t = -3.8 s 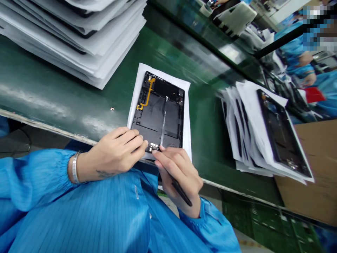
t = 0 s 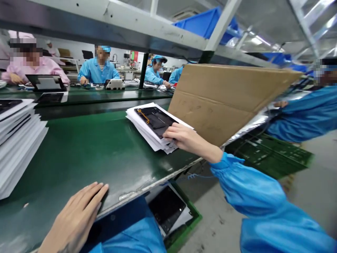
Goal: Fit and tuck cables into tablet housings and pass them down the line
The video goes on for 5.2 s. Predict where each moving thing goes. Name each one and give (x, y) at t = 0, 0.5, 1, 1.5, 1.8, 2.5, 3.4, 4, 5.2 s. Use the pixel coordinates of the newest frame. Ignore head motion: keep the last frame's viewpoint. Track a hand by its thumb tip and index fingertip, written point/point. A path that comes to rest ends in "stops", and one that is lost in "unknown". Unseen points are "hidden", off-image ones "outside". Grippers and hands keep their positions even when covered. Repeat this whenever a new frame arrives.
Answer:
black plastic pry tool: hidden (146, 158) outside (83, 240) (82, 240) (68, 232) (63, 245) (59, 250) (73, 238)
black tablet housing on white sheet: (157, 119) (128, 122) (82, 172) (65, 179) (67, 177) (68, 177) (78, 173) (78, 173) (76, 173)
left hand: (95, 209)/(108, 188) (104, 125)/(113, 129) (65, 163)/(55, 141) (43, 221)/(50, 220) (51, 221)/(54, 218) (53, 216)/(56, 203) (48, 217)/(51, 219) (32, 236)/(46, 219) (54, 213)/(55, 213)
right hand: (167, 137)/(164, 142) (141, 138)/(134, 141) (57, 248)/(55, 227) (57, 241)/(54, 231) (61, 233)/(52, 229) (61, 212)/(58, 216) (66, 215)/(53, 218) (64, 219)/(52, 219) (66, 222)/(59, 218)

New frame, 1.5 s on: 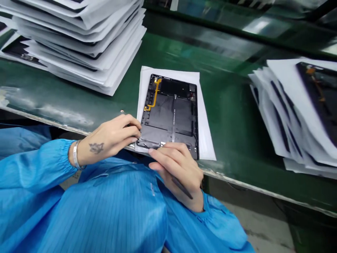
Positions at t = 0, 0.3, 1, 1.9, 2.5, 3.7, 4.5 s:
black plastic pry tool: (179, 185) (171, 180) (153, 159) (148, 165) (145, 164) (154, 165) (156, 161)
left hand: (135, 136)/(138, 138) (140, 140)/(140, 138) (141, 137)/(149, 130) (138, 136)/(138, 137) (127, 140)/(136, 135) (142, 135)/(141, 136) (139, 131)/(142, 127)
right hand: (149, 162)/(148, 153) (147, 155)/(144, 148) (149, 140)/(145, 141) (152, 145)/(141, 138) (150, 146)/(138, 138) (150, 149)/(144, 141) (148, 141)/(143, 146)

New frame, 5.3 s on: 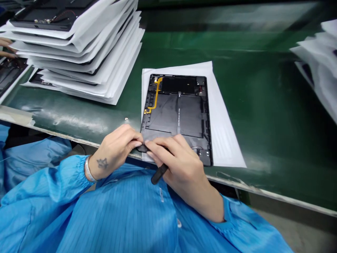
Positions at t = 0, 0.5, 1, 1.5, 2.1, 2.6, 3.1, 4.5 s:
black plastic pry tool: (160, 174) (150, 173) (149, 174) (146, 169) hidden hidden hidden hidden
black tablet housing on white sheet: (177, 118) (177, 118) (175, 118) (176, 119) (170, 117) (162, 112) stops
left hand: (141, 140)/(141, 144) (134, 144)/(139, 141) (127, 151)/(141, 142) (127, 147)/(140, 142) (141, 149)/(149, 131) (143, 150)/(148, 127) stops
right hand: (153, 150)/(144, 144) (155, 152)/(142, 144) (154, 153)/(140, 144) (151, 154)/(139, 144) (181, 158)/(165, 132) (161, 148)/(143, 141) (154, 148)/(144, 144) (146, 149)/(147, 149)

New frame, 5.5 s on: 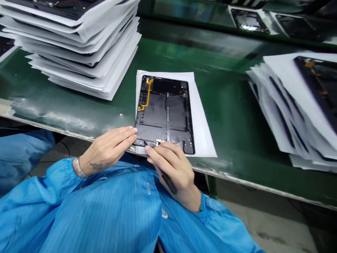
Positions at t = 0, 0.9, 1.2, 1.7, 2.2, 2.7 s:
black plastic pry tool: (167, 181) (169, 182) (186, 182) (170, 145) (169, 149) (189, 159)
black tablet housing on white sheet: (164, 115) (161, 114) (159, 113) (157, 110) (158, 112) (159, 112)
left hand: (123, 143)/(140, 137) (126, 143)/(139, 137) (131, 145)/(142, 138) (137, 147)/(146, 138) (127, 145)/(138, 140) (138, 143)/(147, 140)
right hand: (151, 158)/(143, 148) (158, 155)/(149, 147) (163, 153)/(154, 146) (149, 139)/(142, 141) (151, 144)/(143, 144) (166, 149)/(156, 146)

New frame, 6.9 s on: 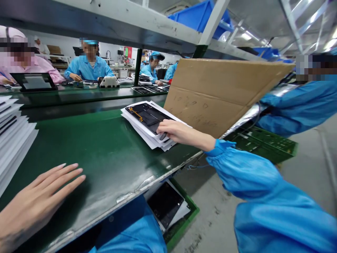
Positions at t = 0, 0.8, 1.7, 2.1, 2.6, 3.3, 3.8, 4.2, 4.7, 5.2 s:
black plastic pry tool: (163, 136) (116, 207) (82, 225) (76, 236) (76, 230) (75, 233) (85, 218) (62, 221) (64, 222) (62, 226)
black tablet housing on white sheet: (150, 117) (70, 175) (66, 177) (66, 178) (66, 177) (68, 177) (61, 180) (69, 177) stops
left hand: (69, 189)/(90, 178) (65, 162)/(66, 155) (41, 213)/(50, 216) (48, 205)/(47, 212) (45, 211)/(49, 218) (54, 202)/(53, 208) (49, 205)/(45, 214) (46, 208)/(51, 204) (37, 214)/(42, 207) (41, 217)/(44, 218)
right hand: (169, 132)/(161, 137) (104, 221)/(84, 201) (72, 218)/(51, 220) (64, 223)/(45, 226) (67, 216)/(48, 217) (68, 217)/(49, 216) (78, 208)/(56, 213) (62, 208)/(54, 220) stops

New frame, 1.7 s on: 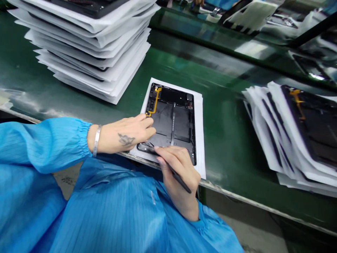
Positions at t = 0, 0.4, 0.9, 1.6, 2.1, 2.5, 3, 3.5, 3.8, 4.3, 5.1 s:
black plastic pry tool: (176, 176) (167, 178) (170, 175) (167, 175) (189, 178) (151, 153) (153, 155) (151, 157) (152, 158) (149, 167) (145, 167)
left hand: (138, 134)/(142, 142) (147, 134)/(143, 138) (141, 135)/(142, 143) (148, 134)/(146, 137) (150, 136)/(146, 140) (147, 135)/(148, 135) (143, 137)/(146, 134) (145, 140)/(146, 143) (145, 141)/(145, 142) (138, 142)/(137, 142) (130, 149)/(138, 142)
right hand: (160, 159)/(153, 150) (154, 157)/(145, 149) (157, 154)/(150, 146) (158, 155)/(151, 145) (174, 159)/(163, 151) (153, 144)/(146, 147) (154, 144)/(146, 148) (154, 144)/(146, 149) (152, 144)/(147, 149) (150, 152)/(143, 144) (147, 156)/(144, 142)

